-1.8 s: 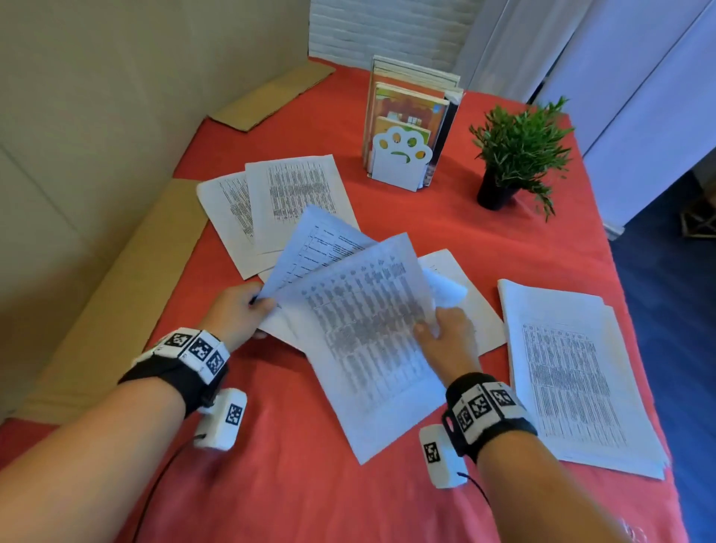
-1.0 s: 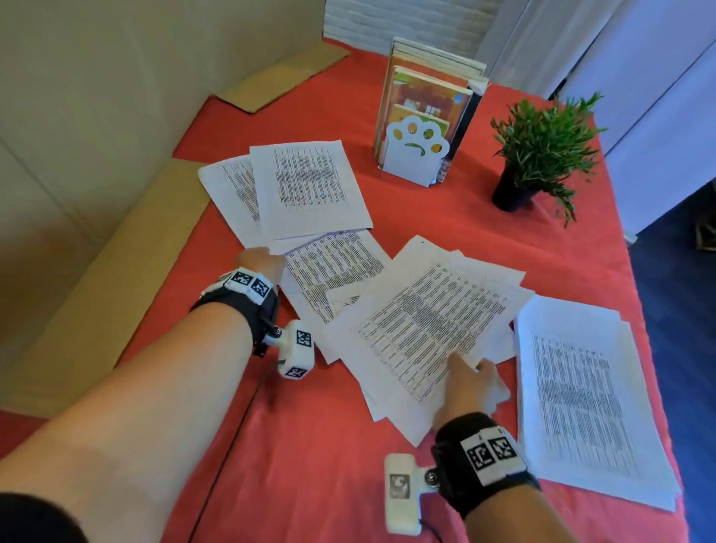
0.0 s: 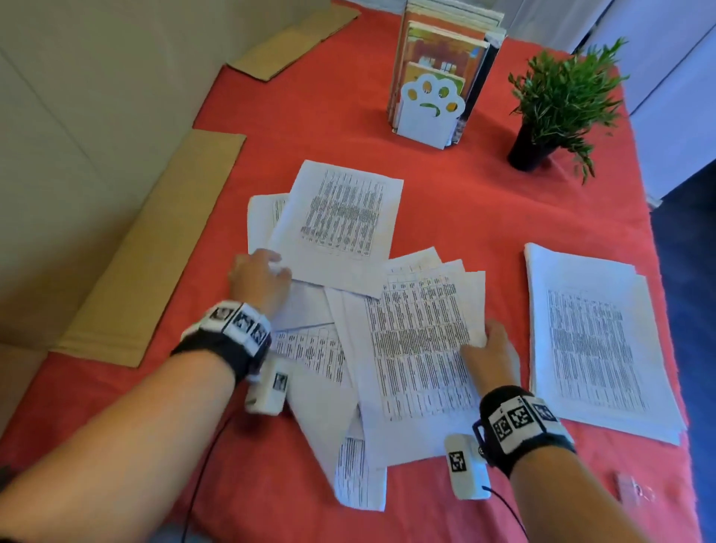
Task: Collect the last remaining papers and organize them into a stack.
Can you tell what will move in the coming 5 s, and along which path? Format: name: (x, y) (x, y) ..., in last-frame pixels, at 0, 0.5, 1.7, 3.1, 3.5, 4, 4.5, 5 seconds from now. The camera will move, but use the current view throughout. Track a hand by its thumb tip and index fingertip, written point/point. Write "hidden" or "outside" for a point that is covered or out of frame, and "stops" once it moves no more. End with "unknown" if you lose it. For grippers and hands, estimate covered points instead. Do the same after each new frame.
gathered bunch of printed papers: (416, 353) (443, 358) (402, 408) (410, 391) (473, 316) (510, 379) (525, 378) (494, 359)
pair of overlapping printed sheets: (328, 235) (321, 247) (289, 323) hidden hidden hidden hidden hidden
left hand: (285, 269)/(280, 260) (277, 281)/(237, 253) (227, 359)/(229, 312) (358, 371)/(349, 344) (391, 324)/(383, 294) (441, 380)/(426, 328) (445, 365)/(438, 322) (437, 361)/(418, 319)
right hand: (470, 353)/(472, 328) (494, 363)/(494, 358) (460, 401)/(456, 389) (469, 396)/(467, 374) (547, 369)/(560, 325) (589, 445)/(617, 367) (588, 394)/(668, 334) (563, 367)/(557, 359)

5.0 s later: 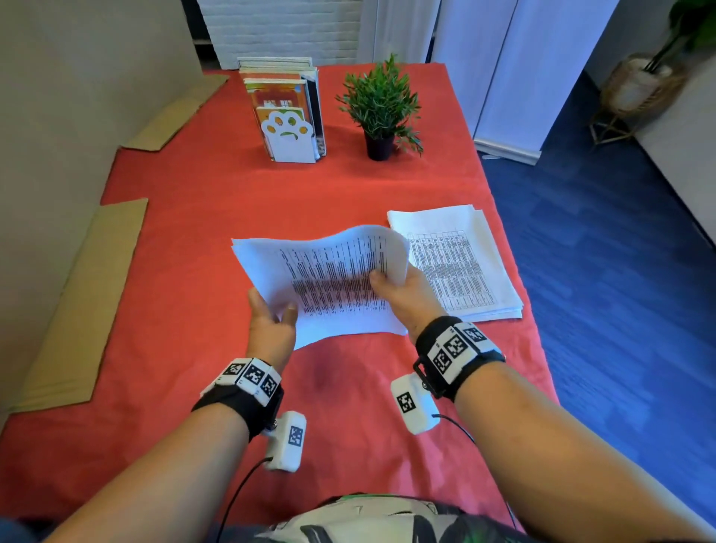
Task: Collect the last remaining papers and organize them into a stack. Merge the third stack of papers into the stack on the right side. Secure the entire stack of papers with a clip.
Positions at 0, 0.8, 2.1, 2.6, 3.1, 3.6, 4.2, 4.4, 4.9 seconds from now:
gathered bunch of printed papers: (331, 286) (354, 333) (310, 331) (322, 310) (315, 313) (313, 313) (319, 308) (316, 306) (322, 299)
left hand: (296, 301)/(275, 277) (312, 337)/(305, 328) (258, 339)/(260, 328) (275, 329)/(253, 303) (263, 296)/(223, 269) (250, 287)/(222, 260) (280, 308)/(255, 274) (287, 314)/(271, 280) (287, 315)/(285, 302)
right hand: (369, 274)/(371, 272) (487, 302)/(517, 291) (371, 339)/(395, 305) (372, 336)/(376, 297) (360, 331)/(363, 300) (363, 322)/(364, 289) (388, 293)/(401, 228) (391, 292)/(369, 241) (363, 313)/(366, 290)

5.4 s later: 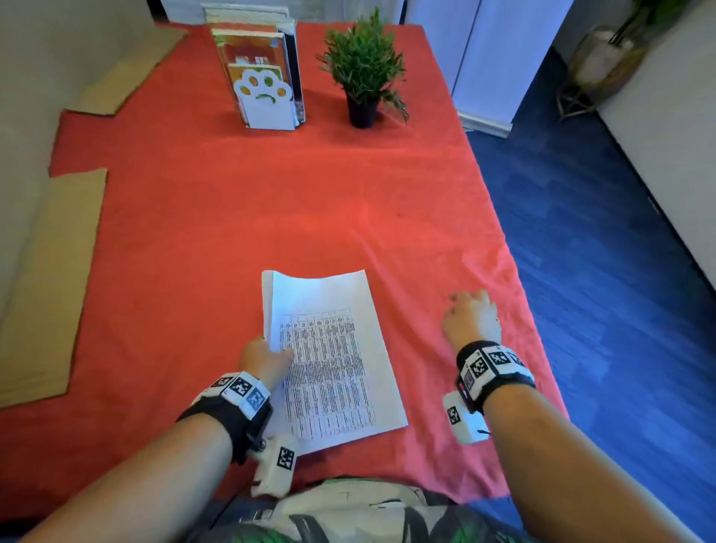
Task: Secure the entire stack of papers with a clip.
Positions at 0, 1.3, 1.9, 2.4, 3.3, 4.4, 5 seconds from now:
gathered bunch of printed papers: (328, 358) (321, 372) (326, 372) (323, 370) (318, 349) (298, 237) (227, 204)
pink binder clip: hidden (334, 344) (315, 277) (297, 283) (298, 267) (284, 167) (223, 145)
left hand: (288, 352)/(285, 357) (285, 292)/(278, 297) (295, 294)/(295, 292) (295, 293)/(292, 294) (291, 275)/(290, 280) (285, 293)/(294, 299) (218, 250)/(209, 235)
right hand: (455, 310)/(451, 300) (346, 342)/(344, 349) (323, 277)/(312, 272) (309, 282)/(305, 284) (339, 266)/(345, 219) (362, 258)/(352, 265) (358, 302)/(356, 287)

